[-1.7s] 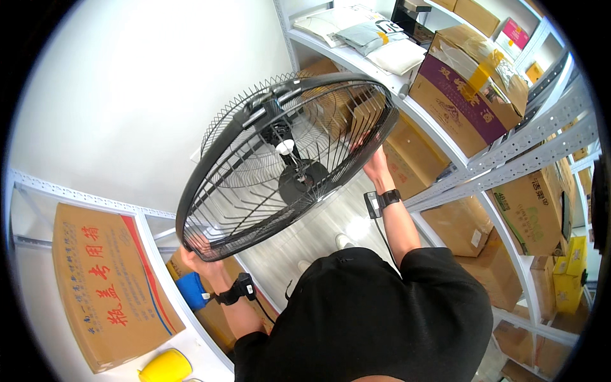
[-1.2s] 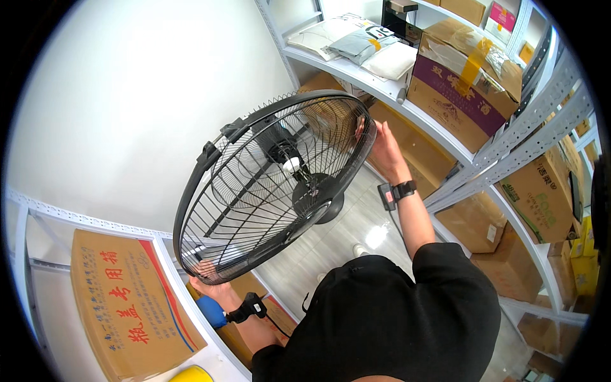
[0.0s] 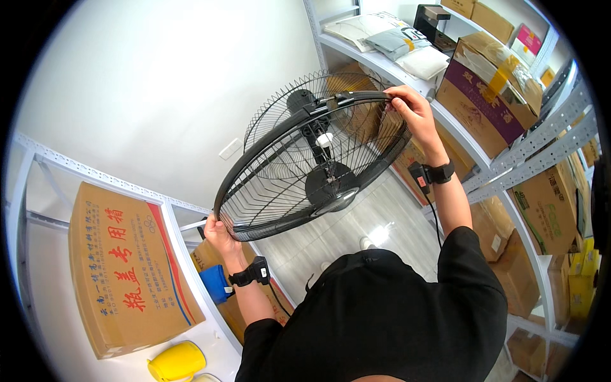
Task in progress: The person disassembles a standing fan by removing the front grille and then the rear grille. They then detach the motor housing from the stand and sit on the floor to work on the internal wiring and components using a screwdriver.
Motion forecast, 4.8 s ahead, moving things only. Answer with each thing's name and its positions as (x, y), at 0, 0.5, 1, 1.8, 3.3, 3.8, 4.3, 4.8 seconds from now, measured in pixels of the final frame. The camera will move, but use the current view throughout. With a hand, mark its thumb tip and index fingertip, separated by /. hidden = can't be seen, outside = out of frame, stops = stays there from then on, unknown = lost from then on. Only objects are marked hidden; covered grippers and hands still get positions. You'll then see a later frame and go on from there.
black wire front fan grille: (315, 172) (307, 189) (299, 194) (298, 189) (318, 165) (351, 166) (384, 212) (388, 217)
left hand: (216, 224)/(224, 219) (220, 223)/(223, 222) (227, 218)/(228, 221) (212, 219)/(217, 223) (185, 233)/(195, 227) (203, 233)/(216, 235) (226, 238)/(232, 244) (238, 246)/(240, 243)
right hand: (391, 101)/(385, 94) (371, 126)/(356, 100) (322, 148)/(314, 127) (357, 127)/(351, 114) (424, 112)/(407, 107) (410, 132)/(396, 147) (397, 135)/(388, 149) (397, 137)/(389, 149)

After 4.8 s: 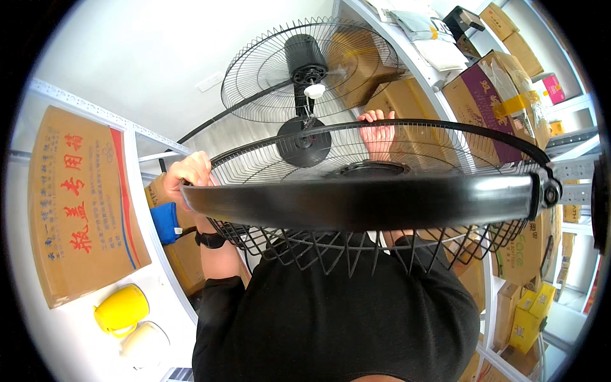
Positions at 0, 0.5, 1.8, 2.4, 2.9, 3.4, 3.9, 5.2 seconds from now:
black wire front fan grille: (368, 191) (352, 127) (331, 132) (327, 130) (325, 129) (332, 152) (318, 116) (318, 111)
left hand: (193, 189)/(196, 185) (211, 161)/(220, 154) (236, 113)/(235, 118) (227, 112)/(232, 115) (226, 99)/(231, 102) (221, 94)/(211, 86) (213, 92)/(216, 82) (216, 95)/(219, 82)
right hand: (394, 111)/(383, 121) (406, 116)/(386, 120) (384, 114)/(365, 117) (381, 110)/(362, 113) (378, 111)/(359, 114) (378, 113)/(359, 116) stops

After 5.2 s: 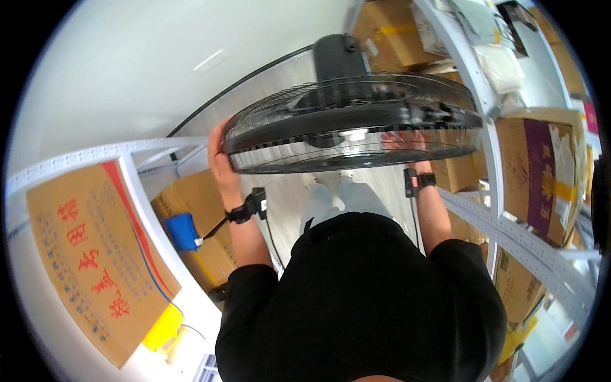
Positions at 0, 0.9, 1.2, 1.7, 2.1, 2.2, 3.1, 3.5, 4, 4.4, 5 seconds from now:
black wire front fan grille: (351, 141) (348, 124) (349, 128) (351, 138) (353, 150) (352, 149) (356, 151) (359, 147) (357, 140) (359, 134) (363, 139)
left hand: (219, 155)/(220, 124) (214, 141)/(215, 109) (232, 141)/(219, 103) (228, 155)/(222, 110) (229, 154)/(224, 112) (228, 156)/(222, 114) (231, 156)/(226, 116) (230, 155)/(225, 117) (230, 158)/(225, 120) (229, 156)/(222, 119) (231, 157)/(226, 122)
right hand: (416, 127)/(396, 129) (411, 119)/(392, 121) (412, 119)/(391, 120) (417, 124)/(397, 128) (419, 123)/(399, 122) (419, 123)/(399, 122) (427, 124)/(412, 118) (436, 126)/(426, 117) (439, 118)/(429, 109) (442, 115)/(434, 107) (451, 118)/(442, 110)

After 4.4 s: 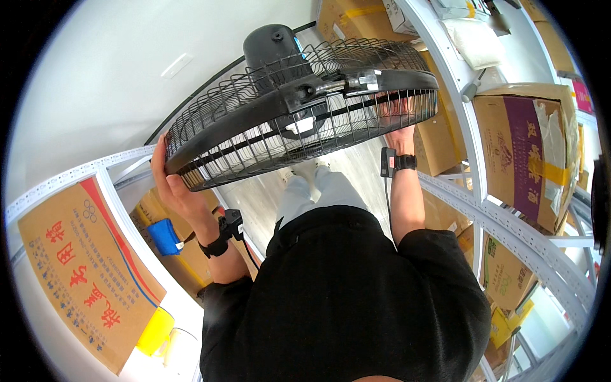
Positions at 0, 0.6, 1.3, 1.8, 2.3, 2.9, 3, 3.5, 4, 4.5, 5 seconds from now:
black wire front fan grille: (305, 128) (310, 133) (308, 126) (315, 131) (312, 132) (312, 132) (318, 138) (304, 136) (304, 136) (304, 149) (318, 188)
screwdriver with gray and white handle: (471, 89) (471, 89) (471, 89) (471, 89) (471, 89) (471, 89) (471, 89) (467, 88) (470, 90) (486, 129) (457, 132)
left hand: (163, 175)/(161, 137) (167, 175)/(165, 140) (157, 177)/(156, 142) (164, 183)/(161, 144) (171, 172)/(169, 139) (174, 173)/(170, 139) (174, 174)/(169, 139) (162, 169)/(160, 135) (162, 180)/(157, 137) (172, 176)/(163, 138) (305, 169)/(270, 135)
right hand: (409, 96)/(398, 88) (418, 98)/(408, 90) (413, 95)/(404, 86) (435, 97)/(424, 74) (429, 104)/(426, 84) (424, 102)/(422, 79) (433, 97)/(427, 73) (456, 87)/(465, 83) (459, 94)/(463, 90) (489, 165)/(491, 132) (486, 164)/(474, 128)

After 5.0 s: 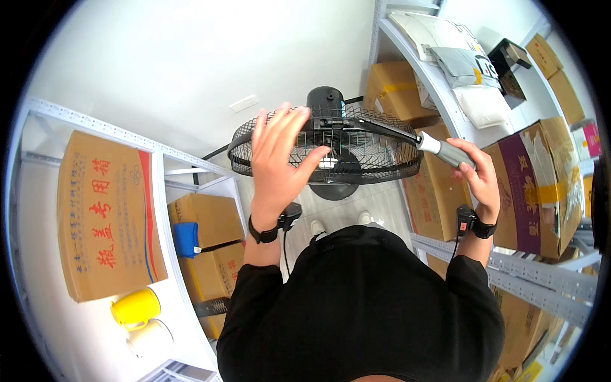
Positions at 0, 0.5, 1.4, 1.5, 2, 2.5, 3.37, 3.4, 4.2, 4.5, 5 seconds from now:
screwdriver with gray and white handle: (434, 146) (428, 136) (424, 126) (425, 127) (427, 126) (425, 123) (424, 137) (424, 137) (428, 126) stops
left hand: (321, 146)/(305, 112) (343, 133)/(346, 112) (340, 128)/(337, 101) stops
right hand: (459, 164)/(448, 143) (454, 151)/(444, 130) (452, 130)/(447, 113) (456, 128)/(449, 115) (455, 125)/(447, 117) (461, 130)/(456, 117) (461, 139)/(452, 122) (459, 143)/(452, 120) (466, 121)/(451, 118) (468, 125)/(455, 126) (467, 124)/(455, 145)

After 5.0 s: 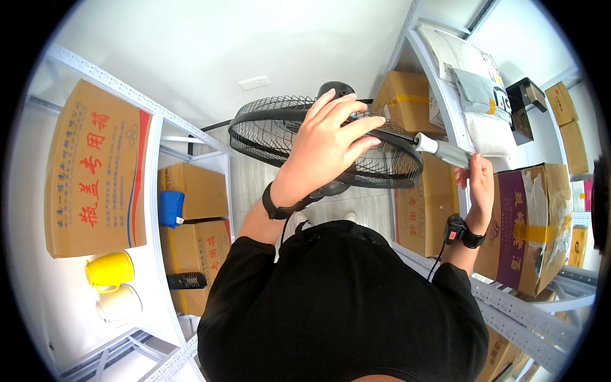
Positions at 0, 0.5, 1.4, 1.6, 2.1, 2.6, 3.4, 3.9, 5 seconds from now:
left hand: (376, 142)/(379, 121) (379, 136)/(382, 127) (383, 135)/(380, 124) (382, 136)/(379, 126) (382, 128)/(378, 118) (379, 133)/(371, 121) (380, 128)/(372, 121) (376, 136)/(361, 94) (384, 135)/(379, 126)
right hand: (474, 151)/(457, 167) (463, 164)/(470, 144) (467, 158)/(465, 146) (474, 156)/(463, 144) (462, 154)/(462, 139) (459, 154)/(461, 135) (466, 152)/(459, 140) (478, 146)/(463, 138) (470, 161)/(470, 138)

